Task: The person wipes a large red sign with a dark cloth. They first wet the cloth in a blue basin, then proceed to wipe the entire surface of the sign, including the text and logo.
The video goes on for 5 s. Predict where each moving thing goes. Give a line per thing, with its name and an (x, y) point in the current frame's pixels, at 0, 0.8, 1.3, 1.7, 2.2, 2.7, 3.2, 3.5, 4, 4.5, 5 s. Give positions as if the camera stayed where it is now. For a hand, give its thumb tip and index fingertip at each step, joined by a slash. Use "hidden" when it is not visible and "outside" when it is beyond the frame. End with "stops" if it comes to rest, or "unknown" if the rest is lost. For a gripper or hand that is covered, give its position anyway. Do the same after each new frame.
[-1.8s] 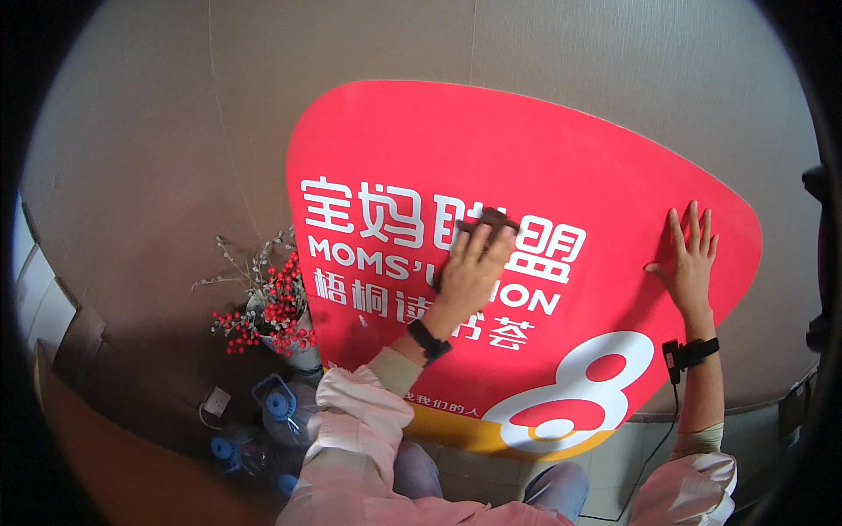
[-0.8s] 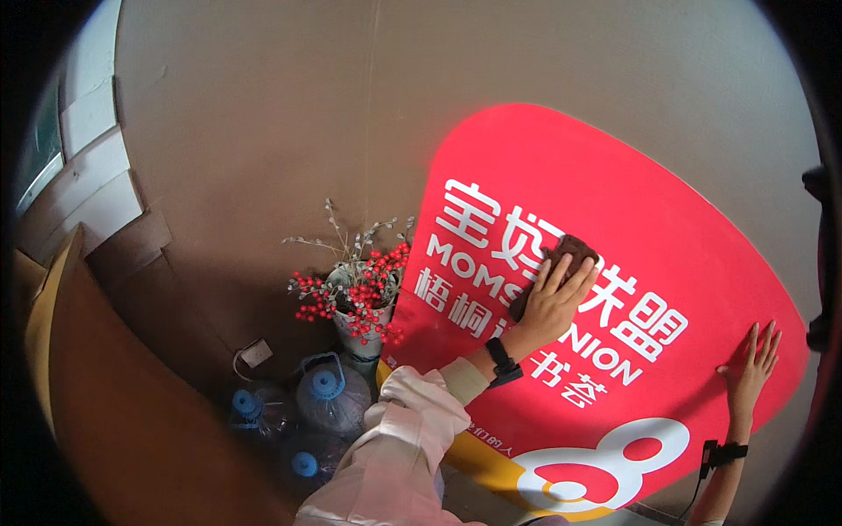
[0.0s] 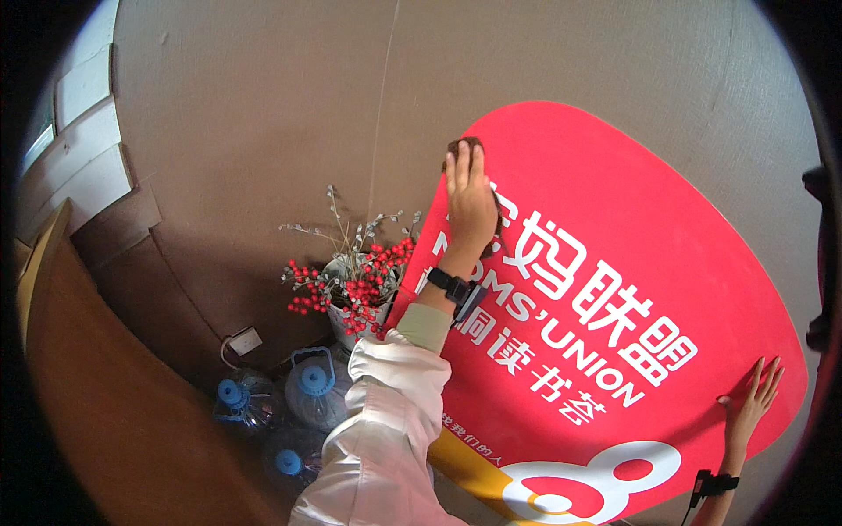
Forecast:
dark brown cloth: (470, 171) (441, 244) (428, 294) (430, 286) (443, 243) (534, 310) (614, 398) (513, 330) (420, 290) (433, 301) (597, 419)
left hand: (485, 179)/(474, 148) (450, 243)/(435, 221) (431, 294)/(416, 275) (431, 281)/(416, 260) (447, 243)/(429, 215) (547, 325)/(543, 294) (620, 414)/(642, 401) (516, 340)/(522, 320) (420, 287)/(406, 263) (433, 300)/(424, 276) (598, 431)/(615, 418)

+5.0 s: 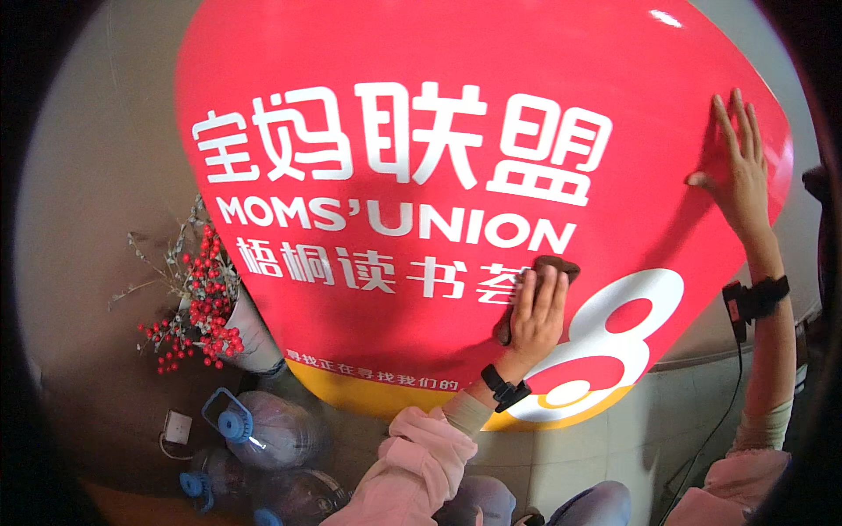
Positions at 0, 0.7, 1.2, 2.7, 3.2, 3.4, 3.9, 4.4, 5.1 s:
dark brown cloth: (542, 287) (501, 249) (662, 235) (617, 324) (607, 351) (608, 358) (683, 190) (662, 187) (577, 316)
left hand: (554, 299)/(563, 274) (514, 260)/(492, 232) (664, 249)/(677, 223) (618, 309)/(626, 293) (612, 334)/(607, 313) (614, 359)/(618, 332) (509, 308)/(529, 257) (510, 305)/(525, 255) (509, 312)/(529, 268)
right hand: (697, 175)/(716, 99) (733, 182)/(720, 114) (728, 182)/(723, 114) (689, 167)/(709, 119) (611, 357)/(614, 325) (608, 357)/(610, 335) (694, 213)/(689, 190) (662, 207)/(659, 182) (576, 333)/(566, 320)

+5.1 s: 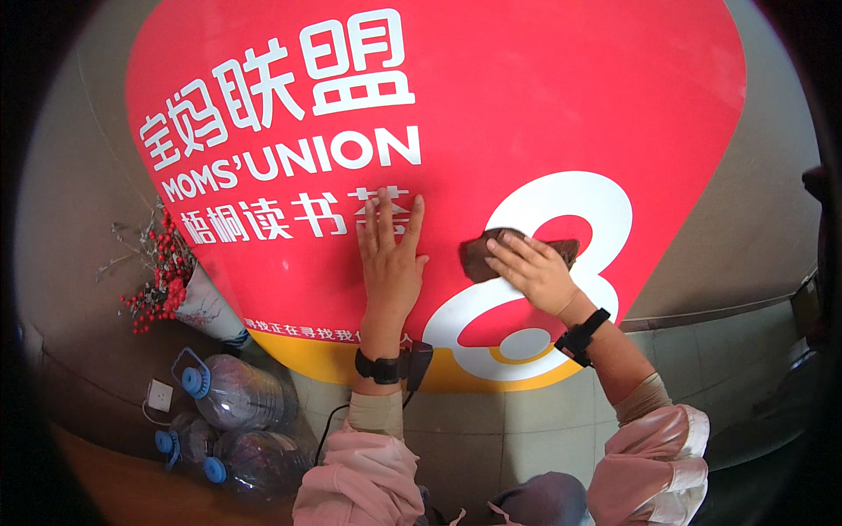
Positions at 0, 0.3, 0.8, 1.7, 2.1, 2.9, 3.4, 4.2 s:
dark brown cloth: (508, 254) (506, 301) (526, 367) (580, 231) (556, 212) (611, 216) (643, 276) (567, 209)
right hand: (511, 274)/(493, 259) (507, 319)/(492, 310) (526, 373)/(515, 370) (593, 225)/(597, 210) (546, 220)/(558, 193) (606, 228)/(609, 202) (656, 272)/(674, 252) (562, 227)/(554, 203)

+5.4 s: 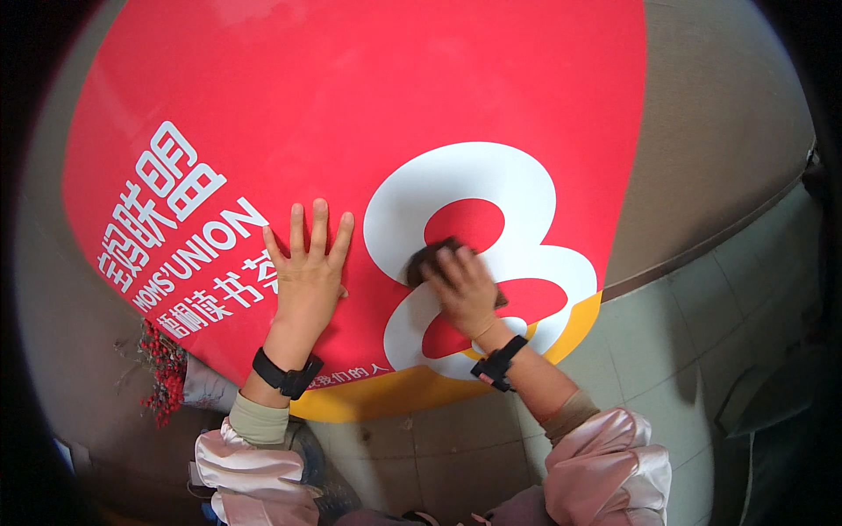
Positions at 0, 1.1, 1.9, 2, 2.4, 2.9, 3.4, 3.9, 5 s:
dark brown cloth: (445, 267) (573, 298) (560, 148) (561, 149) (582, 274) (517, 209) (580, 201) (570, 305) (487, 380)
right hand: (440, 285)/(424, 266) (576, 294)/(596, 280) (537, 171)/(549, 127) (536, 169)/(548, 126) (586, 256)/(613, 253) (502, 224)/(510, 193) (566, 198)/(595, 175) (571, 299)/(591, 289) (494, 370)/(503, 372)

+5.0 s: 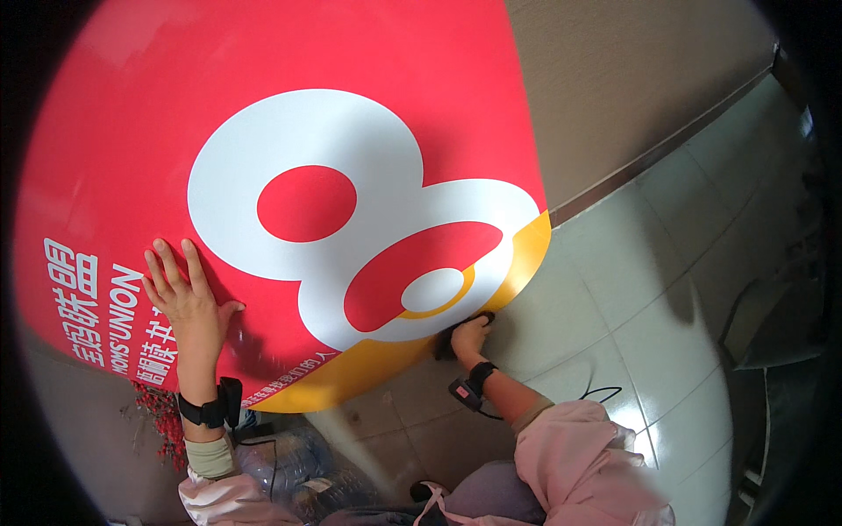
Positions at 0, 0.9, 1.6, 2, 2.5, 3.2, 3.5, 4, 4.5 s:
dark brown cloth: (460, 334) (454, 309) (417, 328) (330, 343) (283, 143) (214, 224) (163, 297) (149, 350) (150, 345)
left hand: (230, 304)/(182, 239) (265, 314)/(269, 276) (423, 354)/(418, 329) (337, 339)/(322, 334) (317, 135)/(294, 130) (237, 233)/(229, 222) (177, 294)/(167, 294) (155, 341)/(143, 347) (158, 340)/(147, 344)
right hand: (466, 322)/(477, 321) (475, 294)/(453, 284) (424, 321)/(406, 294) (455, 208)/(428, 170) (190, 67)/(151, 74) (175, 127)/(93, 91) (180, 131)/(79, 120) (199, 123)/(81, 109) (174, 177)/(83, 147)

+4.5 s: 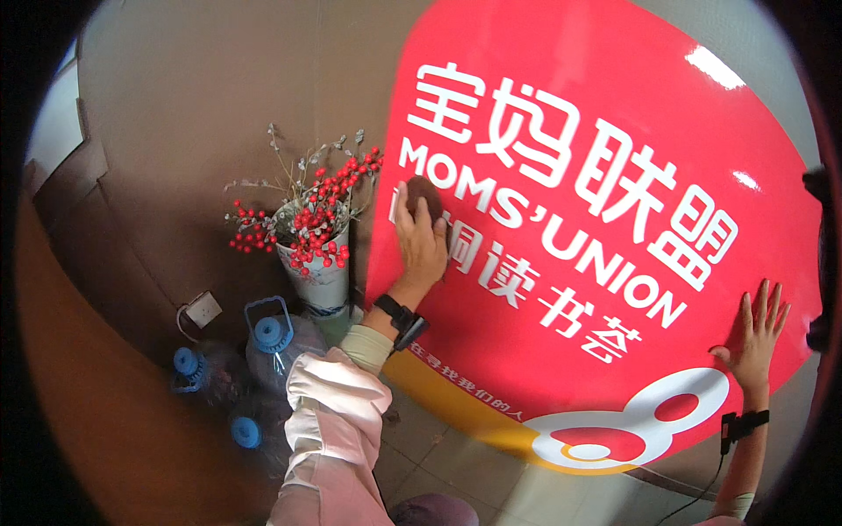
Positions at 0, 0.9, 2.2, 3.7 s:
dark brown cloth: (424, 204) (390, 202) (602, 420) (390, 279)
left hand: (441, 220)/(423, 197) (407, 214)/(386, 195) (600, 435)/(625, 430) (397, 286)/(386, 269)
right hand: (712, 349)/(749, 289) (699, 296)/(694, 212) (688, 296)/(688, 208) (717, 287)/(710, 215)

